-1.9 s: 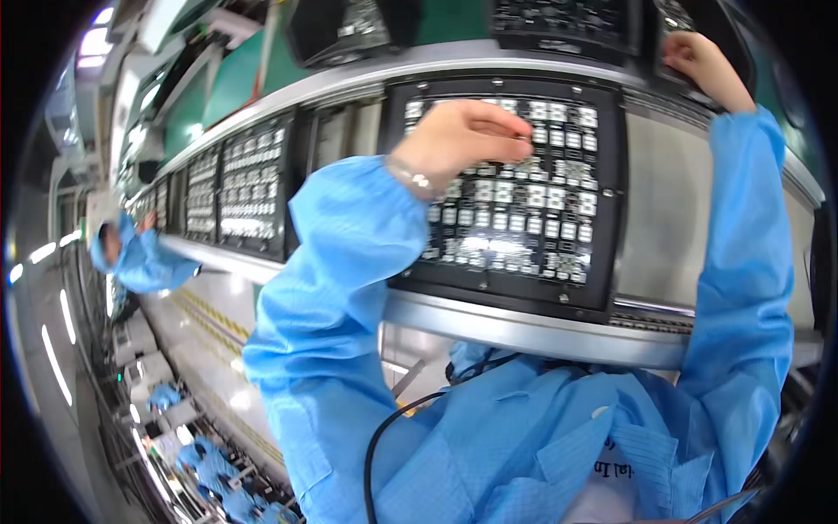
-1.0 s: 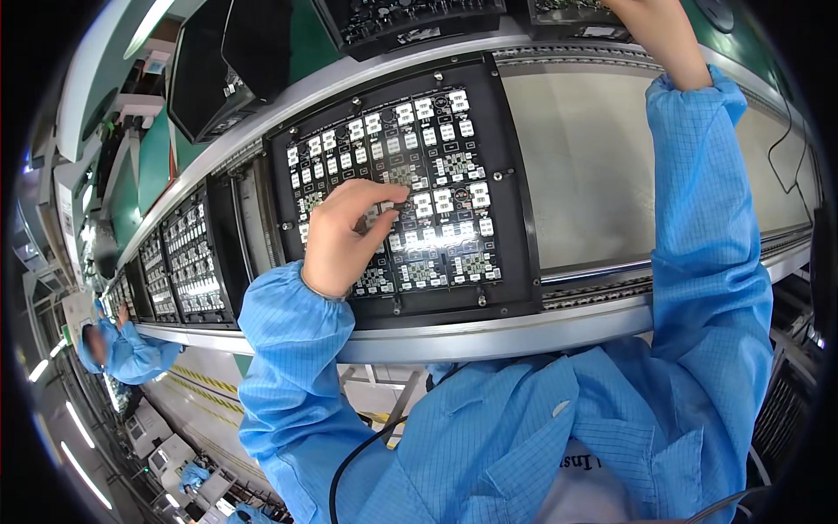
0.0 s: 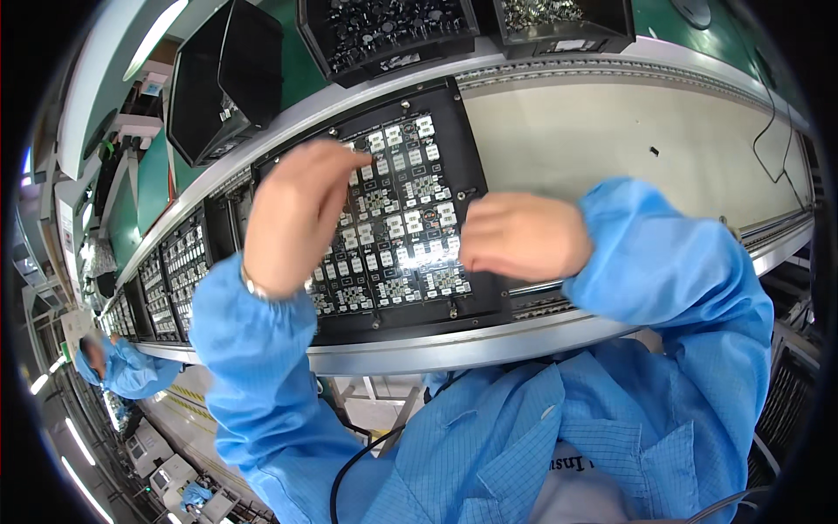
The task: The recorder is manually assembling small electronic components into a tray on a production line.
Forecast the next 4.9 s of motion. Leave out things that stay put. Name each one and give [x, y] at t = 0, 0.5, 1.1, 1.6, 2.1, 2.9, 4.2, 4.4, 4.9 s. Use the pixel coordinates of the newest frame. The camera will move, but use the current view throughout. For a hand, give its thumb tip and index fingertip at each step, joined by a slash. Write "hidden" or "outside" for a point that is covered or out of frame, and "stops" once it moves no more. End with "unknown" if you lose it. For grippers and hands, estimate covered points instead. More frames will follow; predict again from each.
black tray of circuit boards: [373, 217] [372, 233] [348, 219] stops
round black component: hidden hidden hidden [252, 90] [375, 132] [373, 124] [368, 138] stops
small silver connector: hidden hidden hidden hidden hidden hidden hidden [409, 64] [399, 215]
left hand: [339, 177]/[362, 158] [315, 77]/[323, 64] [284, 75]/[288, 63] [260, 83]/[270, 67] [371, 137]/[384, 125] [372, 125]/[370, 111] [292, 68]/[301, 56] [292, 63]/[305, 49] [274, 65]/[287, 55]
right hand: [475, 266]/[473, 261] [489, 280]/[486, 278] [415, 129]/[406, 122] [413, 127]/[407, 120] [408, 10]/[398, 4] [405, 22]/[404, 18] [434, 16]/[425, 12] [423, 67]/[421, 58] [411, 213]/[401, 213]

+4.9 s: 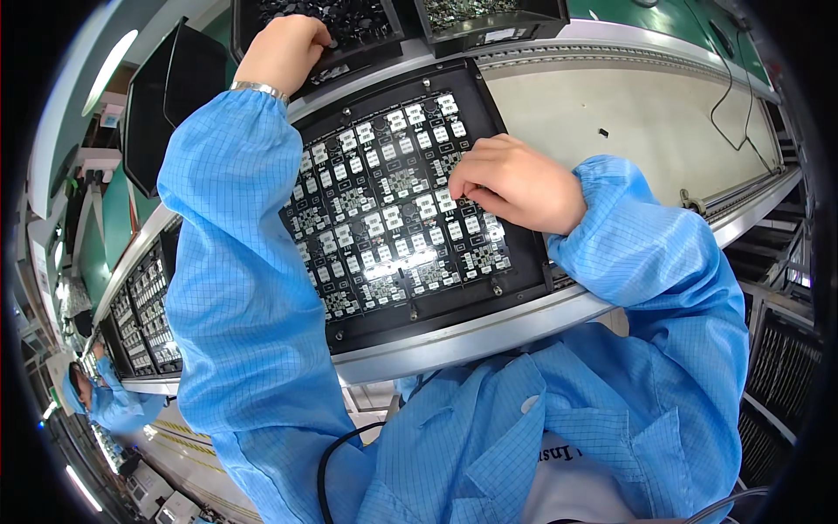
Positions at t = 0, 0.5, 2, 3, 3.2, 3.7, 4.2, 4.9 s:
round black component: hidden [396, 119] [449, 194] [473, 214] [481, 221] [460, 213] [427, 201] [423, 205]
left hand: [307, 48]/[321, 39] [385, 110]/[407, 108] [440, 202]/[447, 185] [457, 228]/[466, 199] [465, 235]/[475, 207] [451, 221]/[457, 196] [415, 209]/[426, 190] [410, 212]/[423, 197]
right hand: [471, 194]/[462, 194] [476, 195]/[463, 184] [496, 176]/[486, 157] [493, 215]/[491, 193] [499, 225]/[498, 203] [505, 223]/[498, 193] [506, 186]/[493, 164] [504, 189]/[492, 169]

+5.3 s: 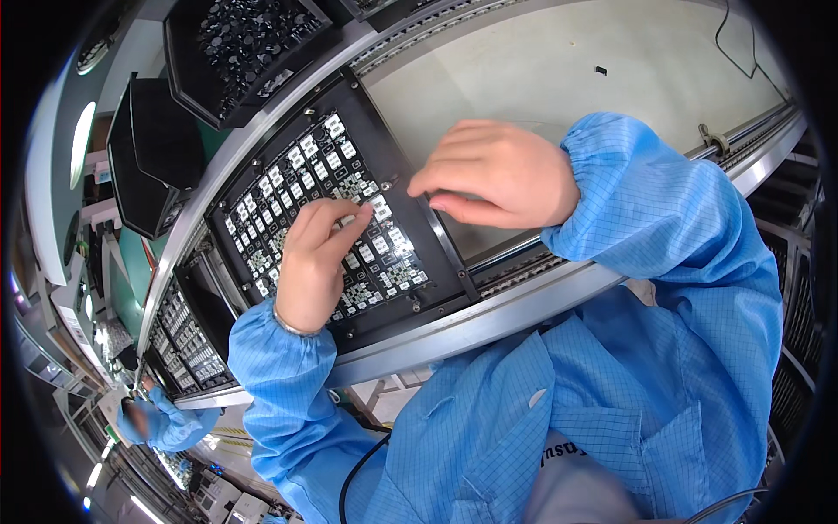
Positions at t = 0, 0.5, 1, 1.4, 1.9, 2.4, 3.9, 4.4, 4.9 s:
black tray of circuit boards: [327, 216] [313, 230] [337, 229] [393, 184] [402, 182] [325, 246] stops
bunch of thin metal frames: hidden hidden hidden [138, 198] [131, 239] [159, 290] [253, 318] stops
left hand: [339, 247]/[366, 209] [186, 203]/[182, 168] [156, 209]/[153, 195] [152, 183]/[151, 176] [115, 245]/[115, 231] [140, 283]/[150, 269] [234, 290]/[253, 309] [240, 292]/[250, 314] [243, 289]/[251, 308]
right hand: [440, 209]/[422, 196] [471, 260]/[463, 244] [468, 233]/[474, 221] [499, 204]/[512, 216] [488, 201]/[500, 209] [276, 329]/[276, 323] [232, 235]/[213, 231] [246, 226]/[217, 224] [244, 231]/[218, 230]

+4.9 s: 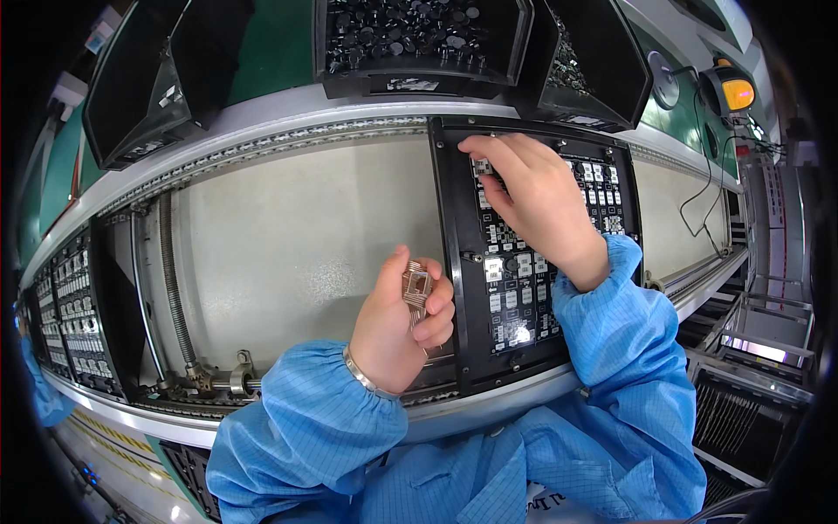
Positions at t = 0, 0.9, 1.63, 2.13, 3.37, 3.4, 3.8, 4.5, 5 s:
bunch of thin metal frames: [416, 291] [448, 280] [416, 277] [439, 288] [460, 282] [459, 281] [486, 292] stops
thin square metal frame: hidden hidden [615, 221] [522, 255] [505, 258] stops
thin square metal frame: hidden hidden hidden hidden hidden hidden [510, 280] [579, 232] [529, 164]
left hand: [404, 243]/[438, 275] [432, 233]/[474, 261] [405, 239]/[428, 249] [436, 244]/[464, 239] [454, 248]/[477, 238] [456, 249]/[479, 240] [492, 275]/[504, 256] [502, 284]/[504, 254] [485, 249]/[498, 291]
right hand: [491, 175]/[472, 146] [495, 190]/[483, 165] [616, 237]/[616, 200] [535, 262]/[523, 243] [515, 272]/[507, 242] [515, 272]/[507, 242] [521, 292]/[516, 251] [582, 242]/[571, 211] [536, 170]/[520, 146]

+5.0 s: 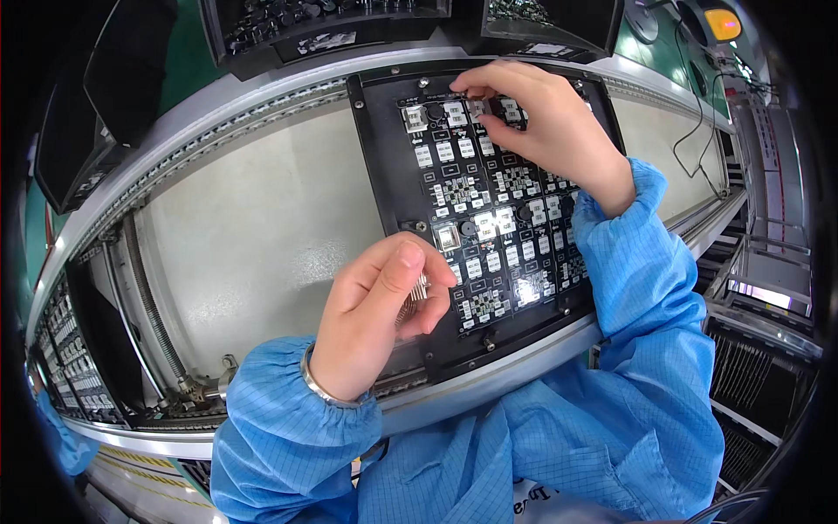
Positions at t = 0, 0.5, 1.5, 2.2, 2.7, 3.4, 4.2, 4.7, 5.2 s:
bunch of thin metal frames: [416, 293] [423, 289] [441, 275] hidden hidden [389, 246] [379, 230] [382, 228] [397, 226]
thin square metal frame: hidden hidden hidden hidden [529, 260] [527, 208] [514, 209] [512, 209] [508, 210]
left hand: [408, 236]/[443, 283] [421, 237]/[453, 276] [431, 224]/[479, 252] [470, 251]/[456, 202] [476, 244]/[456, 203] [357, 222]/[385, 189] [355, 202]/[387, 191] [362, 199]/[394, 188] [370, 196]/[407, 185]
right hand: [490, 115]/[462, 88] [488, 117]/[456, 82] [486, 122]/[470, 87] [505, 284]/[482, 251] [552, 271]/[555, 257] [551, 213]/[530, 199] [529, 220]/[494, 171] [526, 219]/[491, 172] [516, 228]/[494, 186]

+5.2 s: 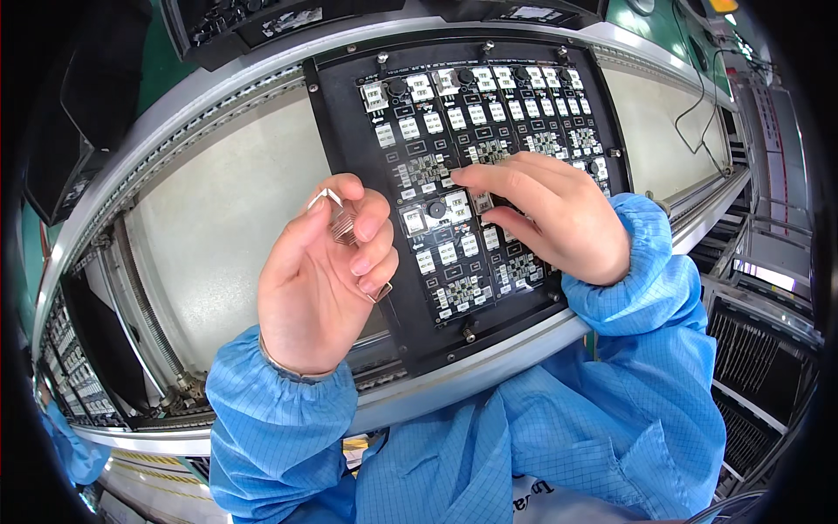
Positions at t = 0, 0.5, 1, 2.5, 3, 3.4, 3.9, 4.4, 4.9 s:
bunch of thin metal frames: [346, 232] [385, 239] [445, 267] [471, 234] [477, 231] [475, 234] [476, 260] [467, 223] [476, 224]
thin square metal frame: [482, 200] [481, 201] hidden hidden hidden hidden [508, 202] stops
thin square metal frame: hidden hidden [458, 244] [511, 79] [510, 80] [526, 81] stops
thin square metal frame: hidden hidden hidden hidden hidden [477, 221] [578, 173] [541, 186] [542, 183]
left hand: [314, 200]/[354, 184] [344, 210]/[424, 193] [444, 242]/[483, 218] [460, 214]/[497, 197] [466, 208]/[506, 190] [448, 194]/[514, 187] [426, 221]/[454, 136] [453, 254]/[417, 122] [450, 245]/[426, 116]
right hand: [495, 219]/[463, 175] [497, 215]/[473, 181] [473, 274]/[456, 216] [522, 88]/[497, 50] [522, 87]/[505, 51] [534, 167]/[524, 122] [591, 177]/[566, 162] [556, 192]/[539, 182] [560, 182]/[547, 166]

